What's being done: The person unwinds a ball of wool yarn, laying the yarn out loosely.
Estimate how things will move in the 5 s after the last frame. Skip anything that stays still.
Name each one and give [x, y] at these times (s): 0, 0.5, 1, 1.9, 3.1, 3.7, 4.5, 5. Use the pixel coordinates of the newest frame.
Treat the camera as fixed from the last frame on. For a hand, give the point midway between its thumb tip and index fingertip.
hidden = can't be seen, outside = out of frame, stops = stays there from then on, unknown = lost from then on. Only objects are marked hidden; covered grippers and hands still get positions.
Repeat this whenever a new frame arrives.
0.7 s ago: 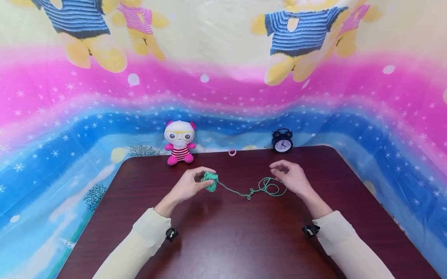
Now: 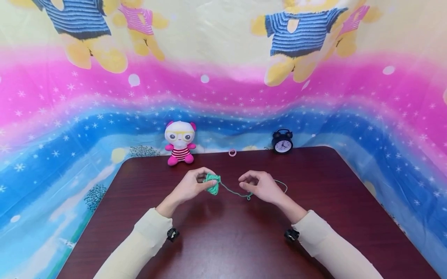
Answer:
green wool yarn ball: [213, 184] [215, 184] [215, 186] [209, 184] [205, 181] [204, 180] [209, 180] [211, 180]
left hand: [218, 181] [220, 182] [220, 184] [213, 183] [209, 179] [210, 179] [214, 180] [215, 180]
right hand: [242, 184] [230, 190] [232, 189] [260, 168] [294, 154] [298, 162] [266, 180] [243, 189]

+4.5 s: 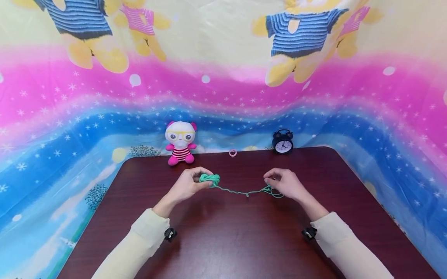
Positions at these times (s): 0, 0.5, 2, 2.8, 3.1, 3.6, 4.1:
right hand: [267, 180] [243, 189] [255, 174] [270, 164] [277, 159] [290, 156] [302, 154]

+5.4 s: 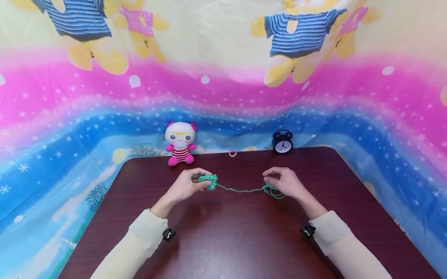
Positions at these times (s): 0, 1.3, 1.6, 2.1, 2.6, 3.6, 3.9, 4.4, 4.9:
right hand: [266, 178] [231, 193] [235, 194] [250, 176] [262, 165] [292, 153] [301, 150] [303, 158] [291, 173]

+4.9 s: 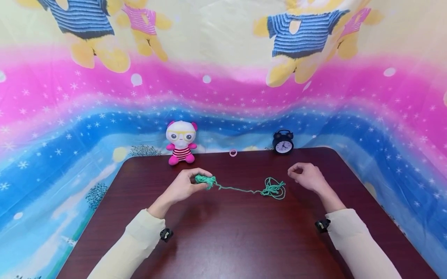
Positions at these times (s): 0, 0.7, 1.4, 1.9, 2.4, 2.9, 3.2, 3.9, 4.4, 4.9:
green wool yarn ball: [205, 181] [207, 180] [209, 182] [209, 183] [207, 183] [203, 181] [203, 183] [197, 177] [192, 174] [189, 168]
left hand: [212, 182] [214, 181] [216, 183] [216, 184] [214, 183] [212, 184] [209, 185] [205, 177] [202, 173] [197, 165]
right hand: [291, 173] [257, 182] [237, 191] [238, 192] [255, 178] [269, 166] [276, 163] [295, 160] [301, 160] [304, 165]

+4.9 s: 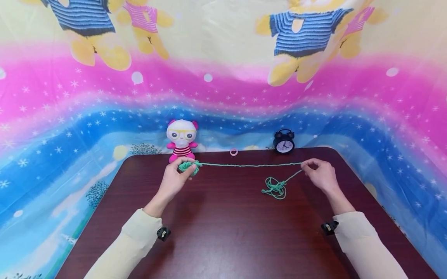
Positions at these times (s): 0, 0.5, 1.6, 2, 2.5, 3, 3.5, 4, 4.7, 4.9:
green wool yarn ball: [189, 167] [200, 170] [207, 175] [210, 178] [210, 178] [203, 176] [200, 175] [197, 171] [199, 175] [200, 176]
left hand: [198, 164] [207, 170] [212, 176] [214, 179] [215, 179] [208, 178] [209, 174] [207, 170] [206, 172] [206, 175]
right hand: [305, 165] [291, 177] [239, 184] [232, 187] [232, 190] [244, 184] [258, 175] [269, 171] [290, 164] [295, 163]

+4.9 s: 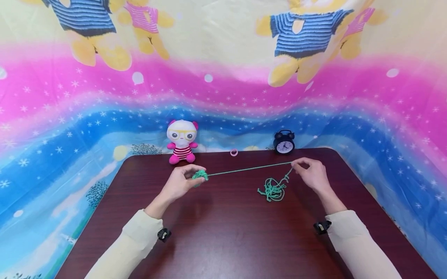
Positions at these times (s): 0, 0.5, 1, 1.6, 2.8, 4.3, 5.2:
left hand: [206, 176] [199, 167] [202, 167] [206, 172] [211, 175] [212, 175] [208, 174]
right hand: [296, 163] [302, 163] [300, 168] [288, 175] [242, 186] [248, 187] [275, 171]

